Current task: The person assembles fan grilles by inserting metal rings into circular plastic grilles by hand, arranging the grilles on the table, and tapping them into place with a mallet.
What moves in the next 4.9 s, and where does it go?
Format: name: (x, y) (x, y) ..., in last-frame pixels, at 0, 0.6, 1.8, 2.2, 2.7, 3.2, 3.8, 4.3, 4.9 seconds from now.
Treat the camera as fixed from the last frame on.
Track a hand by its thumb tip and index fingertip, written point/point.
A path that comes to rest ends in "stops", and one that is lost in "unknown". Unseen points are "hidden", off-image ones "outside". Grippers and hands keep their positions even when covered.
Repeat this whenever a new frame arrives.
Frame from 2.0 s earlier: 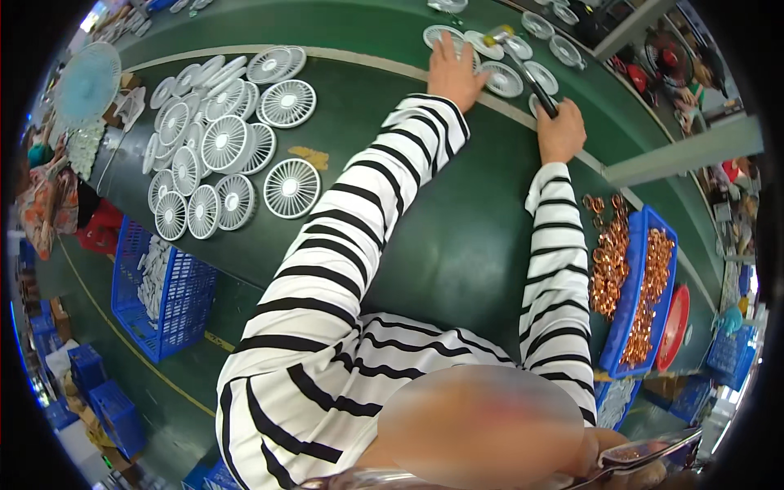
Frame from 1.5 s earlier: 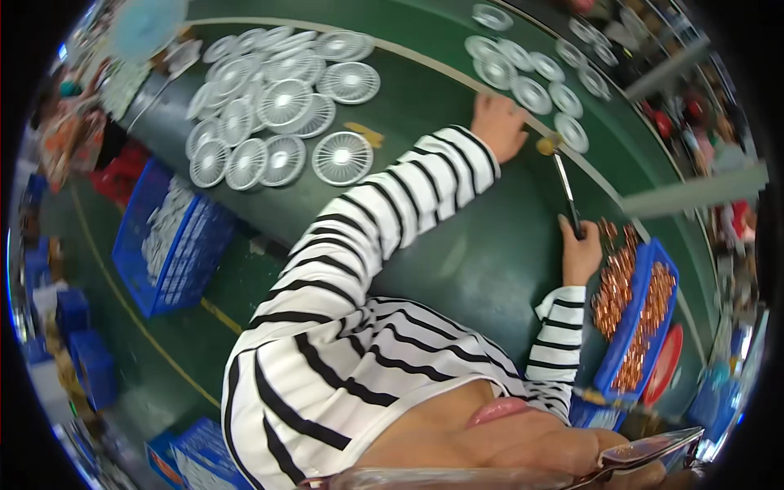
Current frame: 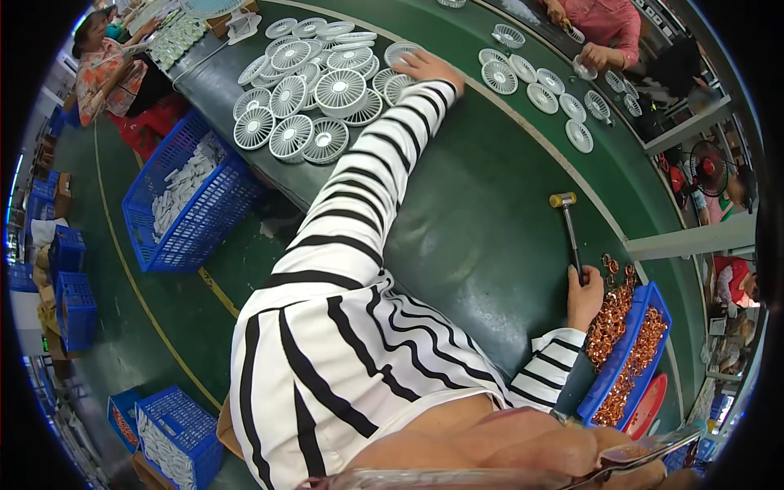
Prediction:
yellow-headed mallet: (571, 235) (574, 248) (580, 262) stops
white round fan grille: hidden hidden (467, 232) (486, 268) (515, 265) (516, 274) (524, 285) (525, 320) (525, 299)
white round fan grille: (404, 56) (482, 159) stops
copper metal ring: hidden hidden hidden (604, 268) (532, 278) (511, 267) (519, 276) (505, 303) hidden
left hand: (450, 72)/(425, 55) (490, 175)/(495, 149) (455, 219)/(462, 190) (459, 282)/(483, 258) (490, 233)/(498, 247) (492, 269)/(497, 249) (498, 291)/(511, 256) (499, 305)/(521, 278) (506, 311)/(531, 301)
right hand: (573, 268)/(582, 271) (579, 271)/(584, 272) (596, 272)/(598, 274) (597, 272)/(600, 273) (522, 289)/(532, 285) (504, 273)/(510, 272) (509, 282)/(516, 285) (498, 310)/(510, 296) (601, 273)/(604, 282)

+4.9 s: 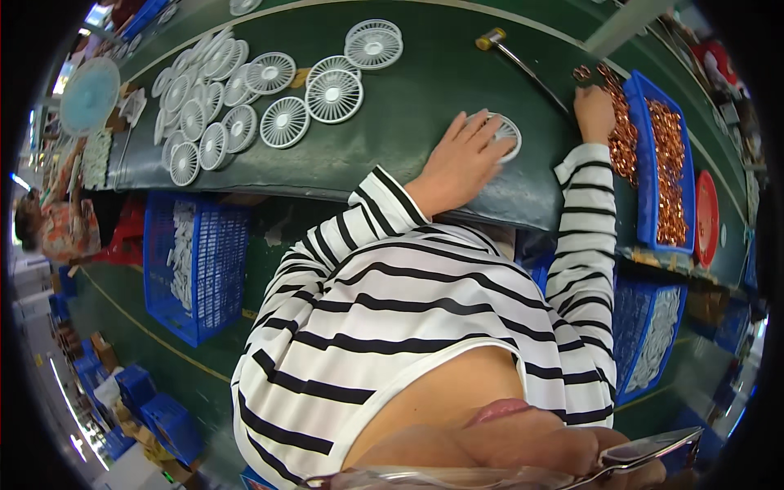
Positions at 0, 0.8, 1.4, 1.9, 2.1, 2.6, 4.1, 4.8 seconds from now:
white round fan grille: (372, 48) (358, 36) (468, 107) (471, 137) (477, 153) (470, 116) hidden (464, 102)
white round fan grille: (372, 37) (372, 37) (372, 37) (372, 37) (372, 37) (372, 37) (468, 100) (476, 161)
copper metal ring: hidden (575, 77) (476, 109) (478, 140) (479, 154) hidden hidden hidden
copper metal ring: hidden hidden hidden hidden hidden (574, 76) (477, 103) (475, 166)
left hand: (494, 166)/(510, 141) (365, 41)/(357, 42) (453, 102)/(454, 87) (465, 123)/(473, 108) (477, 143)/(479, 121) (483, 144)/(488, 112) (449, 89)/(460, 84) (467, 144)/(482, 124)
right hand: (574, 85)/(585, 93) (572, 86)/(575, 84) (477, 123)/(480, 114) (475, 151)/(474, 128) (486, 162)/(474, 141) (563, 72)/(572, 74) (477, 118)/(479, 110) (481, 170)/(473, 148)

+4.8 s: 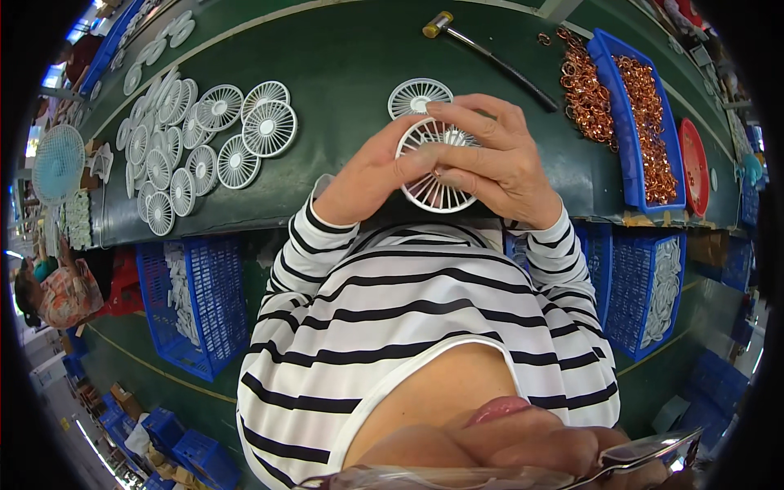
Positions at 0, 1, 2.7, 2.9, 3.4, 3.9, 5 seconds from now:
white round fan grille: (439, 164) (353, 103) (373, 116) stops
white round fan grille: (268, 129) (268, 129) (352, 114) (389, 128) (402, 131) (411, 135) (354, 108)
copper metal ring: hidden hidden (438, 127) (405, 126) (416, 125) (411, 131) hidden
left hand: (426, 148)/(440, 121) (358, 131)/(366, 106) (325, 105)/(333, 106) (368, 116)/(379, 111) (384, 115)/(392, 107) (399, 129)/(400, 109) (376, 122)/(366, 91)
right hand: (446, 172)/(433, 151) (482, 151)/(491, 143) (441, 141)/(447, 135) (406, 142)/(410, 136) (416, 137)/(422, 132) (417, 143)/(423, 126) (529, 41)/(542, 44)

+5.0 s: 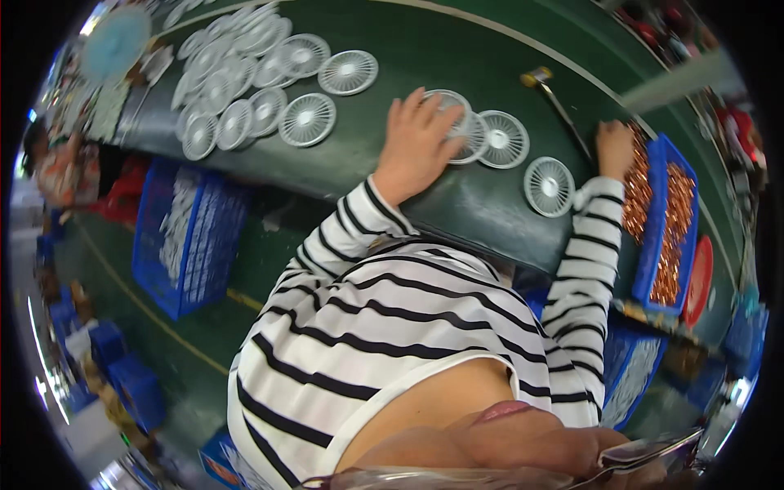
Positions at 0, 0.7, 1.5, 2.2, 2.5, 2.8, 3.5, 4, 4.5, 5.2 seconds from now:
white round fan grille: (441, 119) (418, 115) stops
white round fan grille: (307, 120) (314, 116) (455, 151) (465, 164) (467, 182) (468, 186) (475, 187) (373, 115) (368, 119) (368, 119)
copper metal ring: hidden (590, 129) (469, 158) (461, 163) (464, 169) (468, 176) (475, 194) hidden hidden hidden
left hand: (453, 140)/(457, 109) (344, 120)/(309, 89) (431, 129)/(433, 135) (457, 175)/(460, 129) (462, 174)/(466, 144) (461, 178)/(468, 149) (470, 193)/(470, 157) (376, 129)/(374, 103) (377, 81)/(350, 54) (383, 75)/(362, 38)
right hand: (600, 120)/(609, 127) (588, 125)/(596, 124) (466, 174)/(474, 170) (470, 175)/(476, 155) (463, 193)/(467, 169) (459, 198)/(469, 176) (483, 188)/(491, 157) (615, 180)/(622, 181) (621, 180)/(625, 179) (560, 174)/(570, 169)

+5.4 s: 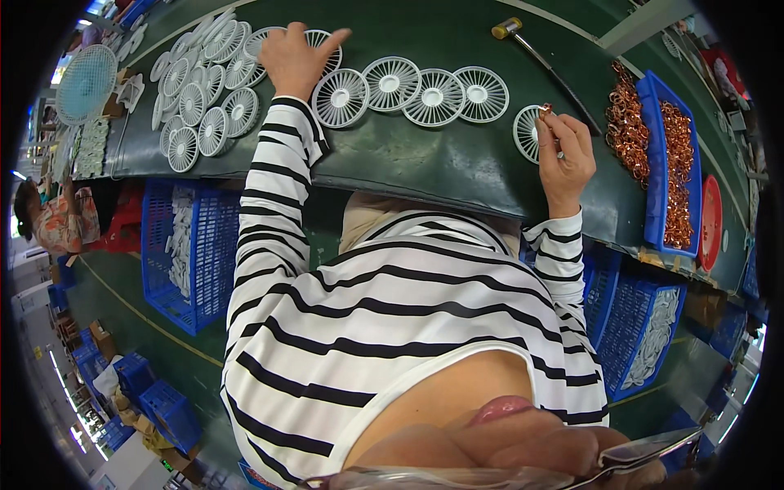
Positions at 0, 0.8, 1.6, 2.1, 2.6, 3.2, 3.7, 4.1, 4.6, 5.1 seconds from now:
white round fan grille: (316, 55) (462, 114) (462, 143) (342, 72) (335, 75) stops
white round fan grille: (183, 149) (183, 149) (183, 149) (183, 149) (183, 149) (184, 142) (235, 112) (451, 122) (460, 118) (404, 138)
copper metal ring: (545, 110) (470, 115) (466, 148) hidden hidden hidden hidden hidden hidden hidden
copper metal ring: hidden hidden hidden hidden hidden hidden (573, 137) (472, 144) (475, 128) (409, 142)
left hand: (343, 32)/(305, 28) (452, 101)/(447, 93) (451, 133)/(448, 101) (362, 85)/(344, 57) (225, 120)/(191, 132) (182, 138)/(177, 161) (220, 117)/(226, 133) (422, 111)/(432, 106) (457, 146)/(447, 115) (399, 141)/(394, 110)
right hand: (538, 124)/(547, 117) (464, 129)/(473, 124) (539, 148)/(546, 123) (612, 150)/(616, 157) (613, 148)/(615, 153) (607, 151)/(610, 152) (563, 145)/(570, 141) (468, 157)/(479, 152) (470, 133)/(479, 117) (522, 117)/(525, 94)

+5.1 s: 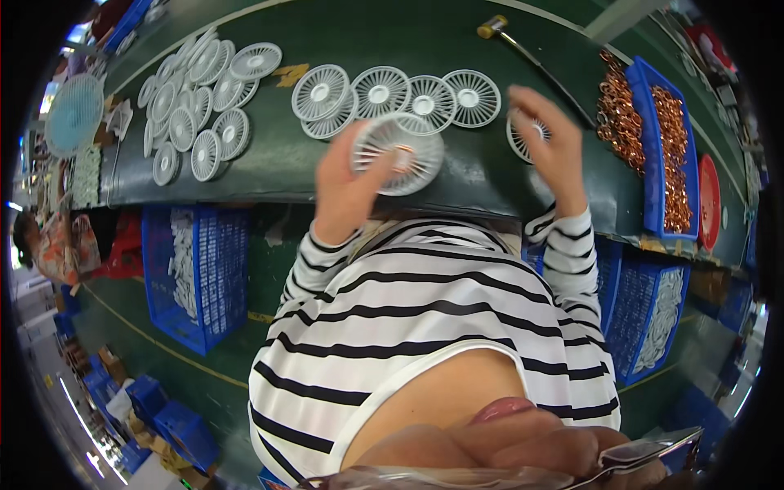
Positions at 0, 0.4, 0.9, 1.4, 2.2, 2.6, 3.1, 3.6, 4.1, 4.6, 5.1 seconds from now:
yellow-headed mallet: (538, 67) (524, 57) (572, 130) (570, 179) (553, 181) (535, 154) (519, 175) (513, 150) (489, 168) (521, 121) (470, 143)
white round fan grille: (532, 134) (532, 134) (532, 134) (539, 138) (548, 128) (564, 109) stops
white round fan grille: (469, 98) (469, 98) (469, 98) (469, 98) (480, 108) (490, 119) (492, 121) (514, 80) stops
white round fan grille: (424, 104) (424, 104) (424, 104) (424, 104) (424, 104) (424, 104) (425, 119) (455, 130) (454, 128) (477, 86) (477, 86)
white round fan grille: (380, 94) (380, 94) (380, 94) (380, 94) (380, 94) (380, 94) (380, 94) (380, 94) (380, 94) (423, 117) (426, 119)
white round fan grille: (398, 153) (273, 120) (282, 124) stops
left hand: (394, 157)/(385, 125) (281, 125)/(266, 107) (415, 132)/(395, 95) (538, 166)/(539, 92) (483, 134)/(490, 59) (495, 151)/(489, 65) (436, 146)/(446, 64) (463, 158)/(457, 70) (421, 141)/(405, 50) (430, 147)/(420, 65) (389, 123)/(368, 50)
right hand: (515, 119)/(515, 95) (547, 82)/(555, 71) (586, 168)/(580, 164) (591, 232)/(595, 204) (579, 226)/(575, 204) (564, 197)/(565, 170) (550, 209)/(546, 186) (544, 194)/(540, 167) (523, 202)/(517, 180) (535, 175)/(532, 146) (504, 175)/(500, 154)

